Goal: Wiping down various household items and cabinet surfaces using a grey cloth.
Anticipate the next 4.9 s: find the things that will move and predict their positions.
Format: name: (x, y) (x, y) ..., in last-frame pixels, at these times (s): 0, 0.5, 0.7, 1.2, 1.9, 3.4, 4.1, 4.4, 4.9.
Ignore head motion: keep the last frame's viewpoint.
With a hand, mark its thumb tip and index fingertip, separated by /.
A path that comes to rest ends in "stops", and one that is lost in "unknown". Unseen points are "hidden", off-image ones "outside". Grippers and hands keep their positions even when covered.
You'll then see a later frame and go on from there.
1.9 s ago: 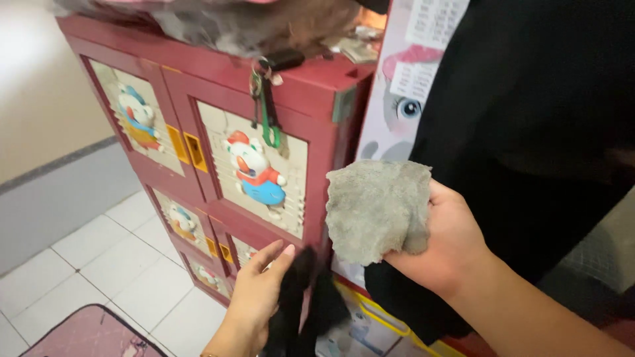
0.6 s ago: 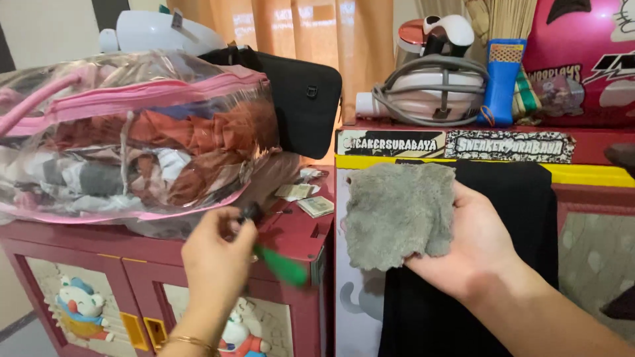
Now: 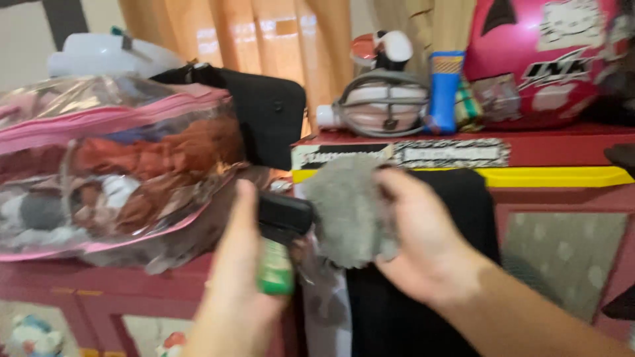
grey and pink cloth: (349, 210) (549, 197) outside outside (355, 239) (334, 236) (329, 242) (324, 242) (312, 248)
keys with black fob and green strap: (280, 238) (464, 91) (537, 117) (535, 115) stops
stack of folded banknotes: (278, 214) (278, 214) (278, 214) (278, 214) (278, 214) (299, 201) (283, 189) (269, 169) (281, 187)
left hand: (248, 188)/(288, 205) outside/(418, 27) (625, 100)/(590, 65) (591, 130)/(555, 106) (282, 201)/(277, 205) (294, 201)/(282, 202) (268, 198)/(259, 181) (272, 175)/(252, 162) (344, 186)/(340, 184)
right hand: (373, 172)/(338, 176) (558, 169)/(538, 156) outside outside (380, 202)/(353, 195) (363, 202)/(340, 203) (359, 206)/(329, 209) (349, 210)/(317, 211) (350, 227)/(319, 216)

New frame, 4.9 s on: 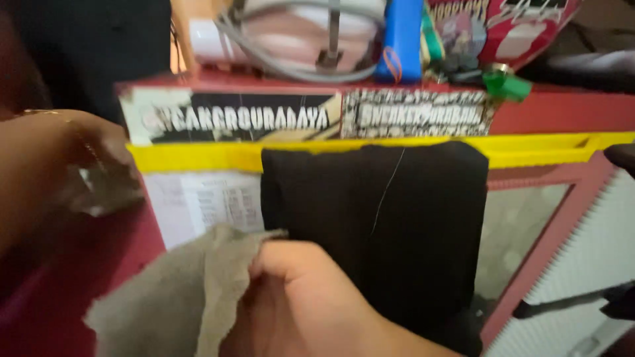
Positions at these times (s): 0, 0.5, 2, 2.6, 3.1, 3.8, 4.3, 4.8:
grey and pink cloth: (179, 297) (233, 287) outside (168, 349) outside outside (558, 334) outside
stack of folded banknotes: (131, 177) (159, 193) outside outside hidden hidden outside (579, 28)
left hand: (234, 166)/(228, 162) (182, 179)/(166, 165) outside unknown
right hand: (244, 248)/(190, 233) (272, 219)/(212, 230) (89, 354)/outside (120, 322)/(117, 356) outside (238, 333)/(207, 340) (617, 214)/(535, 244) outside

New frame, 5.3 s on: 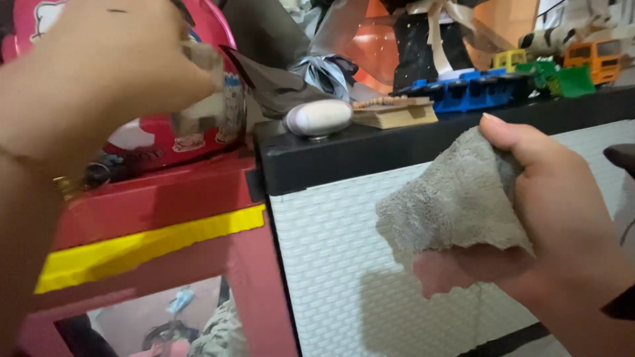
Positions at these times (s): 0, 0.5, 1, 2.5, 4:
grey and pink cloth: (454, 208) (425, 204) (414, 201) (340, 209) (44, 194)
stack of folded banknotes: (198, 89) (210, 146) (222, 155) (233, 143) hidden
left hand: (195, 88)/(168, 86) (193, 157)/(202, 133) (222, 164)/(231, 131) (223, 153)/(230, 137) outside
right hand: (496, 124)/(445, 154) (450, 121)/(407, 162) (438, 122)/(399, 158) (364, 130)/(311, 140) (9, 119)/(3, 124)

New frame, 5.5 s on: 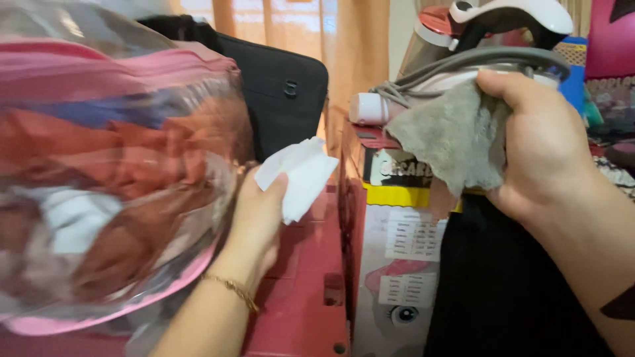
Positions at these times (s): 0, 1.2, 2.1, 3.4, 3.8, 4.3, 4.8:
grey and pink cloth: (451, 139) outside outside (349, 110) (395, 101) (387, 109) (401, 103)
white tissue: (300, 177) outside outside hidden hidden hidden hidden
left hand: (285, 175)/(287, 167) outside unknown
right hand: (487, 75)/(461, 75) (64, 286)/outside outside (371, 40)/(353, 53) (415, 26)/(397, 40) (407, 33)/(385, 48) (427, 20)/(414, 41)

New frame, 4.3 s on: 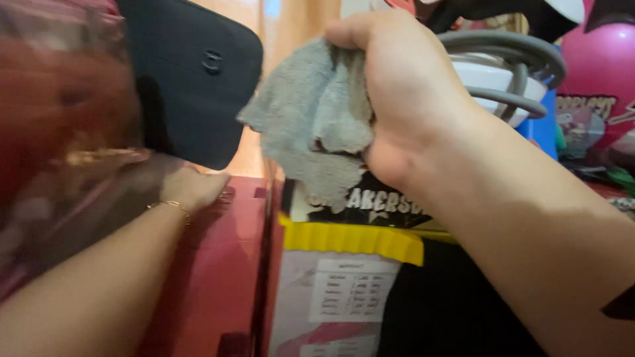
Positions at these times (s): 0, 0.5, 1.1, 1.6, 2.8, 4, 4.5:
grey and pink cloth: (308, 117) (321, 114) (227, 94) hidden hidden hidden hidden
left hand: (220, 169)/(205, 181) (231, 192)/(203, 179) outside/(58, 146) unknown
right hand: (335, 17)/(308, 34) (359, 1)/(343, 29) (266, 0)/(242, 19) unknown

